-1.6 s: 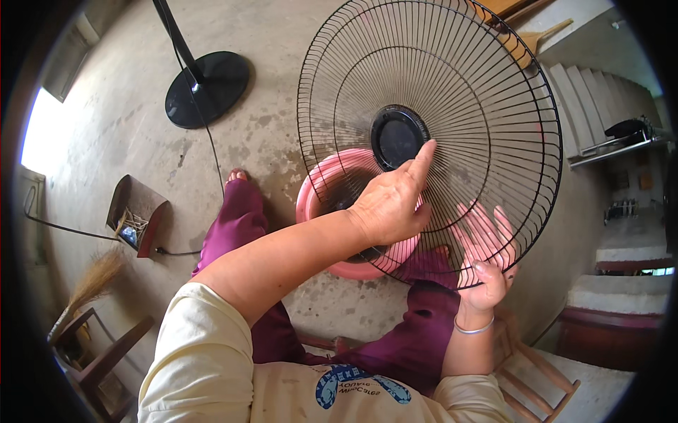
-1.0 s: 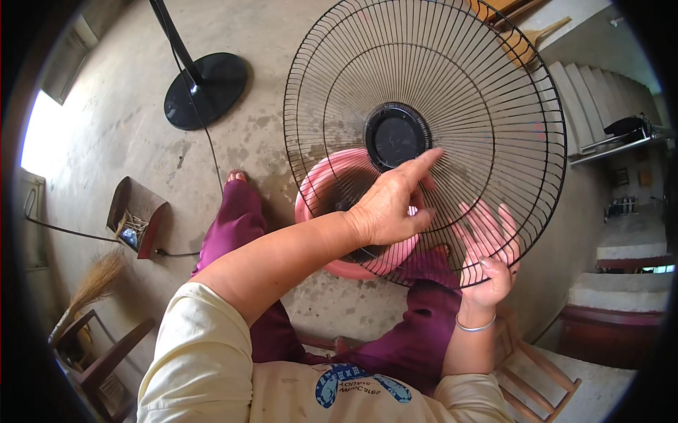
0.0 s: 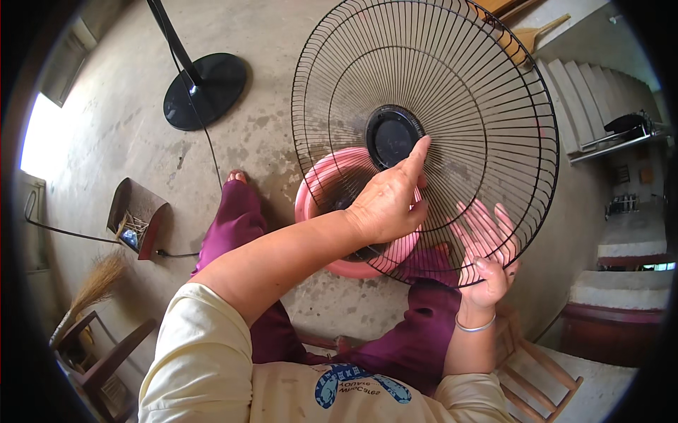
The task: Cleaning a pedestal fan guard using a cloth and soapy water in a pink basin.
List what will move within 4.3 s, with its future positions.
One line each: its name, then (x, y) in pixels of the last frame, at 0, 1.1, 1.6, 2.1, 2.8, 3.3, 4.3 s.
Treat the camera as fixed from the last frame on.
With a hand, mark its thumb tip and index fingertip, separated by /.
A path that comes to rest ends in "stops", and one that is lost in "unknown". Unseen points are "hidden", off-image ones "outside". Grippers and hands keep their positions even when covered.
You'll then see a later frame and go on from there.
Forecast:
left hand: (419, 202)/(423, 135) (430, 213)/(430, 137) (425, 206)/(421, 135) (425, 205)/(424, 135) (429, 209)/(424, 134) (433, 213)/(446, 136) (434, 205)/(429, 132)

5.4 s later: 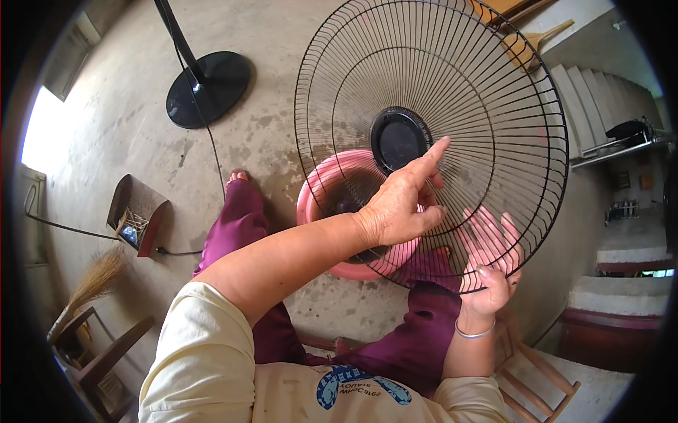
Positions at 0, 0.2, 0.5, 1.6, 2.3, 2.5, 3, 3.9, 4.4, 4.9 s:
black wire fan guard: (403, 141) (399, 142) (396, 142) (394, 144) (395, 147) (397, 147) (402, 146) (400, 148) (399, 149) (395, 154)
left hand: (435, 212)/(443, 137) (433, 206)/(428, 136) (433, 202)/(423, 135) (437, 208)/(428, 139) (436, 206)/(420, 142) (424, 202)/(419, 138) (427, 216)/(439, 142) (431, 213)/(429, 144) (443, 198)/(424, 148) (451, 226)/(441, 149)

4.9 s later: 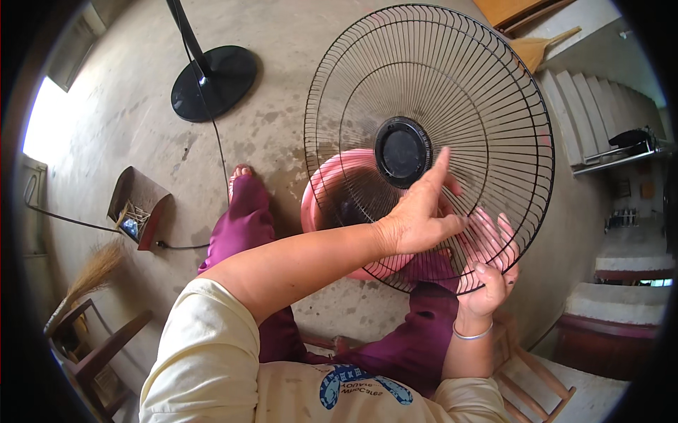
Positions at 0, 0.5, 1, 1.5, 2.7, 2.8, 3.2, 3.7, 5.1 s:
left hand: (459, 223)/(450, 148) (450, 213)/(436, 147) (454, 213)/(436, 147) (450, 215)/(441, 150) (456, 238)/(478, 158) (450, 232)/(470, 155) (430, 210)/(439, 146) (440, 205)/(436, 141) (420, 148)/(420, 142)

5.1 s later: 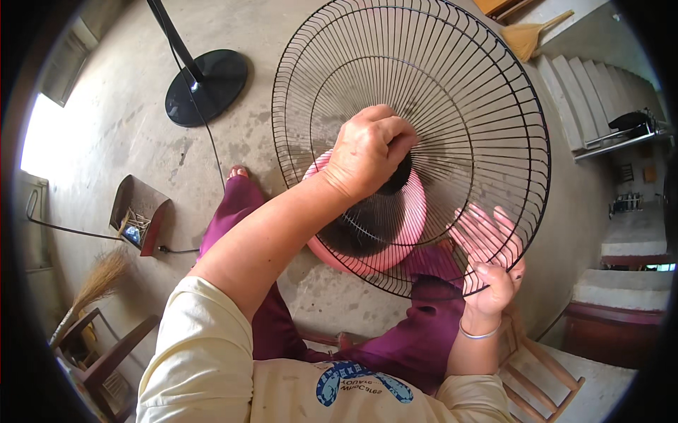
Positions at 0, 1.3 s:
left hand: (408, 140)/(407, 134) (418, 141)/(403, 149)

